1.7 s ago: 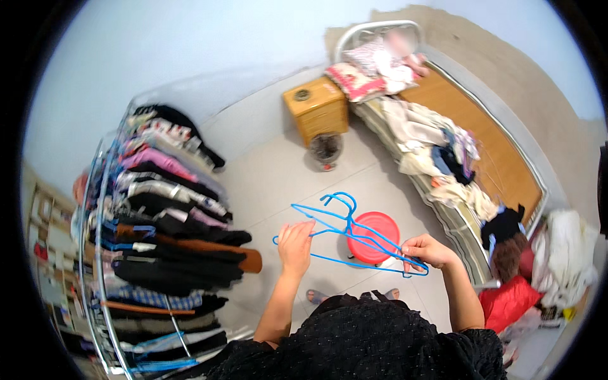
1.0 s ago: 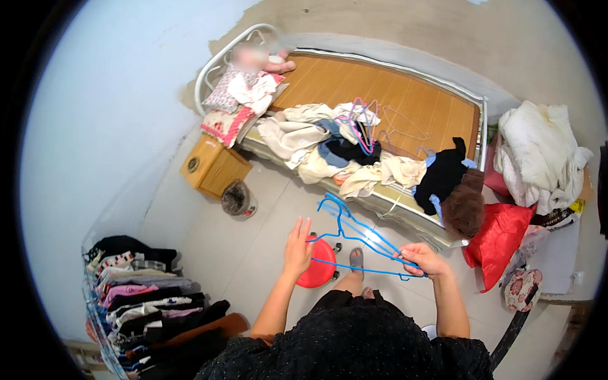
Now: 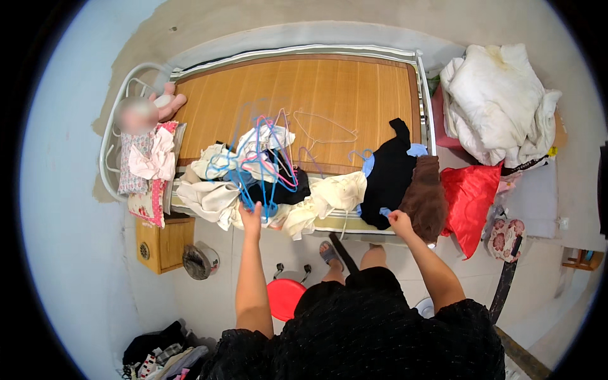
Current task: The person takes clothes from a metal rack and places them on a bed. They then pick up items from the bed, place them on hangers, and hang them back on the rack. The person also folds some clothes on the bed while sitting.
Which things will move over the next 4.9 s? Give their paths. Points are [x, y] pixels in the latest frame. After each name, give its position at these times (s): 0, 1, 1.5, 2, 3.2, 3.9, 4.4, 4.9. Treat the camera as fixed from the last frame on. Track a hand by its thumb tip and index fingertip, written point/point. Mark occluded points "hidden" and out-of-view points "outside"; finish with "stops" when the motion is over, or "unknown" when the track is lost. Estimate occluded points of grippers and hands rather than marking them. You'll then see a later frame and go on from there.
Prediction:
bunch of blue hangers: [252, 166] [278, 152] [278, 152] [278, 152] [278, 152] hidden hidden hidden
light blue shirt on hanger: [375, 169] [385, 173] [386, 181] [397, 206] [243, 378] outside outside outside
black and brown dress on hanger: [404, 185] [401, 204] [406, 203] [417, 229] outside outside outside outside
left hand: [259, 203]/[244, 201] [373, 222]/[366, 218] [372, 228]/[368, 224] [355, 262]/[345, 251] outside outside outside outside
right hand: [390, 218]/[389, 216] [402, 174]/[399, 163] [409, 174]/[403, 165] [437, 217]/[437, 207] outside/[258, 372] outside outside outside

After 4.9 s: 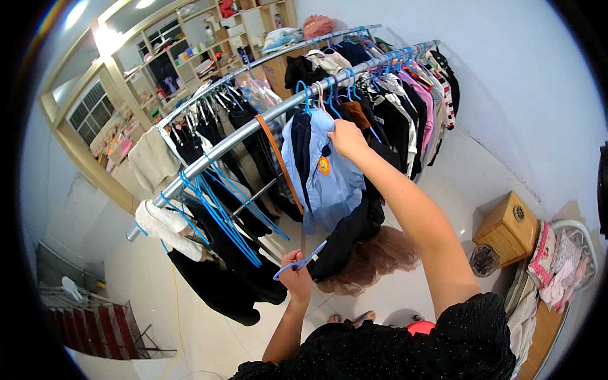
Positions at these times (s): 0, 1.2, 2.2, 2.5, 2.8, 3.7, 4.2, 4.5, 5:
light blue shirt on hanger: [323, 171] [290, 178] [293, 140] [293, 140] [293, 140] [293, 140] [293, 140] [293, 140] hidden
black and brown dress on hanger: [359, 245] [350, 276] [383, 252] [346, 202] [306, 187] [314, 191] stops
bunch of blue hangers: [228, 211] [228, 211] [228, 211] [228, 211] [228, 211] [226, 209] [307, 231] [399, 285] [460, 350]
left hand: [299, 254]/[298, 252] [324, 251]/[325, 249] [327, 223]/[313, 198] [318, 229]/[306, 205] [304, 245]/[303, 228] [228, 248]/[208, 233] [288, 241]/[269, 217] [374, 255]/[377, 232] [460, 307]/[464, 300]
right hand: [328, 136]/[338, 134] [324, 188]/[327, 170] [419, 244]/[422, 253] [365, 174]/[374, 181] [323, 184]/[325, 175] [237, 228]/[238, 234] [339, 259]/[326, 263] [427, 319]/[413, 318] outside

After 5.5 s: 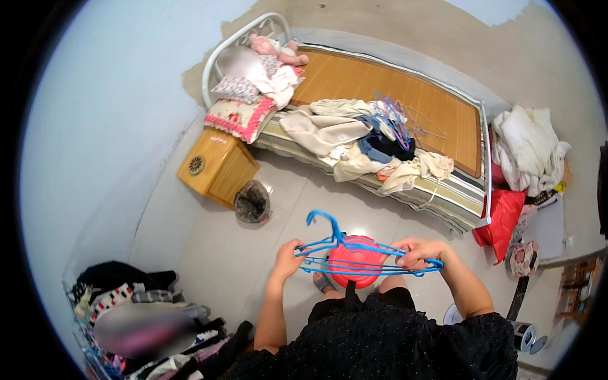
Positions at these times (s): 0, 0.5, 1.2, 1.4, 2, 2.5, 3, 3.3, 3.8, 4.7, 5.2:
bunch of blue hangers: [356, 255] [392, 194] [408, 119] stops
cream top with ties: [420, 169] [420, 169] [420, 169] [420, 169] [420, 169] [426, 169] [419, 180] [413, 183] [420, 176] [431, 157] [431, 157]
cream embroidered shorts: [356, 166] [356, 166] [356, 166] [356, 166] [356, 166] [356, 166] [356, 166] [356, 166] [356, 166] [377, 165] [422, 170]
left hand: [307, 251]/[302, 246] [364, 192]/[355, 193] [378, 166]/[376, 153] [373, 176]/[377, 165] [368, 185]/[367, 177] [367, 173]/[367, 161] [375, 187]/[375, 175] [392, 191]/[393, 188] [395, 183]/[400, 173] [367, 140]/[365, 138] [362, 137]/[359, 135]
right hand: [399, 265]/[383, 261] [439, 197]/[438, 195] [413, 163]/[420, 159] [393, 181]/[399, 173] [386, 187]/[390, 183] [398, 178]/[400, 175] [420, 191]/[421, 191] [394, 200]/[392, 198] [415, 179]/[417, 174] [368, 169]/[366, 163] [453, 163]/[453, 158]

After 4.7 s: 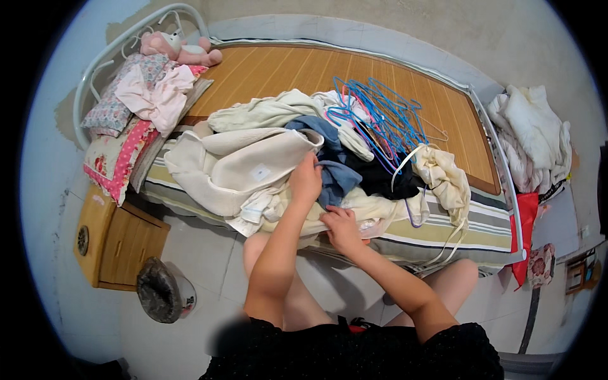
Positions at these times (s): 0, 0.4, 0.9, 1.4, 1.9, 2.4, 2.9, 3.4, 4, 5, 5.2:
cream embroidered shorts: [347, 214] [454, 221] [403, 222] [365, 200] [365, 199] [360, 198] [361, 197] [379, 206] [344, 178] [341, 169] [349, 168]
single blue hanger: hidden hidden hidden [399, 114] [399, 112] [436, 60] [442, 195] [447, 192] [447, 192] [428, 188] [426, 186]
blue denim garment: [328, 169] [324, 177] [324, 153] stops
left hand: [320, 167]/[314, 165] [308, 164]/[301, 160] [320, 171]/[333, 159] [367, 200]/[366, 178] [362, 190]/[363, 178] [362, 187]/[363, 176] [357, 181]/[356, 174] [369, 158]/[379, 155] [337, 193]/[329, 180] [383, 193]/[382, 173] [400, 177]/[393, 157]
right hand: [330, 228]/[323, 216] [519, 198]/[516, 185] [412, 195]/[393, 176] [407, 141]/[409, 135] [417, 133]/[417, 130] [473, 127]/[467, 129] [451, 236]/[448, 236] [392, 249]/[406, 226] [422, 226]/[446, 211] [412, 264]/[406, 250] [403, 268]/[399, 258]

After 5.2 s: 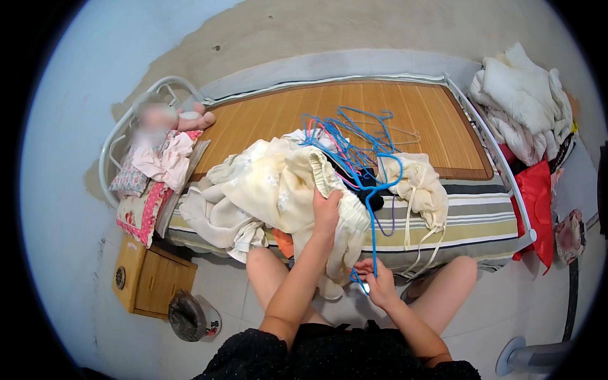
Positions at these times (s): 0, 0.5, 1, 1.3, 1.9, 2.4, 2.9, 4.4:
cream top with ties: [416, 187] [416, 187] [416, 187] [416, 187] [431, 179] [319, 171] [307, 191] [316, 199]
cream embroidered shorts: [299, 195] [340, 212] [394, 252] [420, 282] [435, 279] [400, 262] [377, 260] [350, 275]
single blue hanger: [361, 195] [413, 204] [473, 218] [488, 239] [506, 258] [468, 222] [437, 213] [395, 222]
left hand: [340, 192]/[333, 176] [406, 217]/[409, 206] [349, 250]/[355, 230] [372, 219]/[376, 211] [419, 156]/[419, 159] [253, 197]/[257, 203] [320, 224]/[316, 216] [275, 197]/[281, 198]
right hand: [367, 275]/[360, 265] [405, 282]/[403, 277] [486, 312]/[485, 309] [492, 320]/[491, 318] [490, 339]/[490, 336] [478, 309]/[477, 305] [458, 299]/[458, 296] [436, 300]/[435, 300]

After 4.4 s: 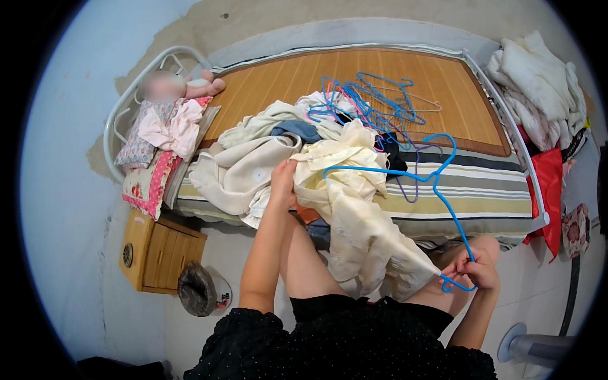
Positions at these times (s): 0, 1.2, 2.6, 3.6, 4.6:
cream top with ties: [337, 161] [312, 189] [360, 240] [399, 216] [574, 150]
cream embroidered shorts: [375, 242] [392, 199] hidden [384, 286] [585, 164]
single blue hanger: [427, 185] [371, 102] [362, 207] [440, 165] [562, 112]
left hand: [294, 158]/[300, 161] [310, 150]/[314, 147] [283, 194]/[292, 195] [283, 146]/[302, 143] [456, 217]/[456, 194]
right hand: [462, 271]/[461, 271] [300, 256]/[295, 234] [403, 202]/[397, 198] [486, 220]/[479, 205] [546, 163]/[551, 152]

